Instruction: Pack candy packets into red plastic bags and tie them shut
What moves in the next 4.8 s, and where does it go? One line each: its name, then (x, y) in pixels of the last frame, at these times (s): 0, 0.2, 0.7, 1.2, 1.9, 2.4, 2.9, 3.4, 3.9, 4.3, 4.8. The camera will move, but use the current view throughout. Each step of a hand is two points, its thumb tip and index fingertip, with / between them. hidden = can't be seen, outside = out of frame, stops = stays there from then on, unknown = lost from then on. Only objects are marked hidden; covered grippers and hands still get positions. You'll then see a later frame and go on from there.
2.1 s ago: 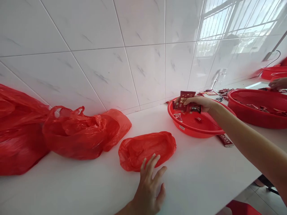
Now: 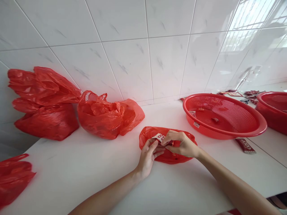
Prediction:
small red wrapped candy: (216, 120) (216, 120) (216, 120) (216, 120) (216, 120) (216, 120) (216, 120) (216, 120) (216, 120) (216, 120) (205, 125)
left hand: (159, 141)/(159, 143) (159, 141)/(158, 140) (158, 140)/(157, 136) (162, 140)/(163, 138) (163, 142)/(163, 140) (165, 146)/(164, 144) (164, 145)/(163, 142) (163, 142)/(164, 144) (162, 154)/(166, 154) (165, 159)/(168, 161) (167, 160)/(170, 159)
right hand: (167, 147)/(162, 147) (166, 148)/(162, 147) (162, 142)/(167, 148) (161, 149)/(165, 151) (165, 145)/(165, 148) (166, 151)/(167, 153) (167, 152)/(166, 152) (165, 144)/(166, 148) (169, 141)/(169, 139) (174, 150)/(164, 140) (187, 116)/(183, 112)

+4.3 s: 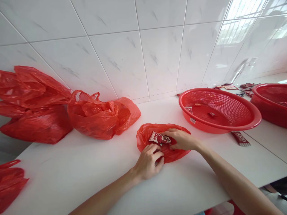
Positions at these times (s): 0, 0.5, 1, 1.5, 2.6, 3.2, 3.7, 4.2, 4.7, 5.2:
small red wrapped candy: (211, 115) (197, 121) (182, 129) (164, 138) (160, 144) (160, 145) (159, 145) (161, 144) (162, 142) (161, 145)
left hand: (162, 157)/(165, 158) (164, 157)/(167, 156) (164, 157)/(167, 157) (163, 150)/(162, 138) (160, 143)/(159, 151) (161, 145)/(160, 151) (159, 144)/(158, 153) (160, 145)/(163, 142) (161, 148)/(162, 138) (160, 141)/(161, 150)
right hand: (172, 147)/(161, 137) (183, 112)/(178, 109) unknown

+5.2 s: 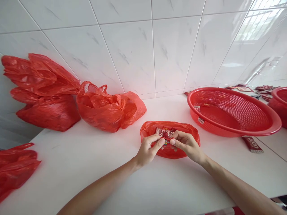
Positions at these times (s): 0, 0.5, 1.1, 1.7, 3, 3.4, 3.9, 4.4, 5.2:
red plastic bag: (170, 139) (170, 139) (170, 139) (170, 139) (158, 127) (156, 123) (156, 134) (164, 123) (165, 123)
left hand: (165, 139)/(165, 147) (164, 142)/(169, 140) (166, 143)/(168, 136) (168, 143)/(168, 137) (127, 126)/(135, 117) (122, 111)/(123, 102) (117, 89)/(116, 76) (171, 89)/(170, 82) (162, 85)/(160, 82)
right hand: (170, 140)/(173, 145) (169, 145)/(168, 141) (171, 145)/(168, 141) (170, 145)/(169, 138) (182, 133)/(178, 125) (187, 123)/(182, 117) (196, 87)/(196, 80) (170, 84)/(159, 83) (177, 99)/(168, 105)

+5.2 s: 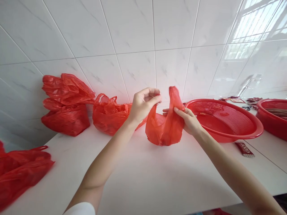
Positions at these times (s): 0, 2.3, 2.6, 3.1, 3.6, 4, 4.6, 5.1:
red plastic bag: (165, 125) (166, 127) (164, 126) (165, 124) (163, 126) (162, 130) (159, 132) (161, 130)
left hand: (162, 97)/(160, 95) (148, 132)/(142, 133) (149, 127)/(149, 120) (145, 100)/(142, 103) (145, 97)/(139, 104) (162, 99)/(156, 103) (158, 97)/(152, 102) (166, 99)/(153, 108)
right hand: (173, 107)/(167, 112) (182, 110)/(183, 113) (179, 112)/(180, 114) (181, 107)/(176, 110) (177, 97)/(178, 107) (164, 105)/(164, 116) (168, 110)/(160, 118) (160, 112)/(160, 116)

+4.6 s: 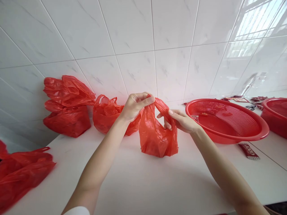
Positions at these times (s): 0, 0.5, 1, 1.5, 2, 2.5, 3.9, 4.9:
red plastic bag: (158, 134) (161, 132) (165, 139) (166, 138) (165, 137) (164, 135) (160, 132) (172, 142)
left hand: (157, 98)/(151, 104) (166, 100)/(153, 109) (170, 99)/(168, 97) (165, 126)/(169, 130) (164, 119)/(165, 110) (165, 112)/(165, 120) (158, 103)/(156, 110) (173, 132)/(172, 134)
right hand: (168, 111)/(160, 120) (160, 113)/(160, 117) (161, 111)/(169, 122) (162, 111)/(161, 116) (163, 114)/(162, 119) (166, 109)/(164, 114) (168, 115)/(167, 119) (165, 113)/(170, 118)

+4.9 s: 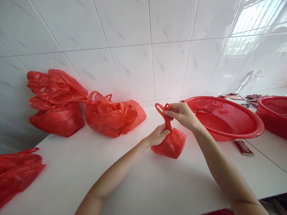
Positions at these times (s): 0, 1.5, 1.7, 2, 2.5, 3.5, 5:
red plastic bag: (170, 141) (87, 135) (50, 135) (50, 141) (50, 151) stops
crumpled red plastic bag: hidden (155, 103) (155, 103) (155, 103) (155, 103) (157, 103) (168, 111)
left hand: (171, 131)/(170, 132) (76, 114)/(85, 117) (29, 118)/(45, 119) unknown
right hand: (162, 111)/(167, 117) (174, 111)/(172, 110) (179, 111)/(176, 109) (182, 123)/(180, 123) (176, 150)/(171, 150) (168, 148)/(166, 151) (174, 135)/(176, 118)

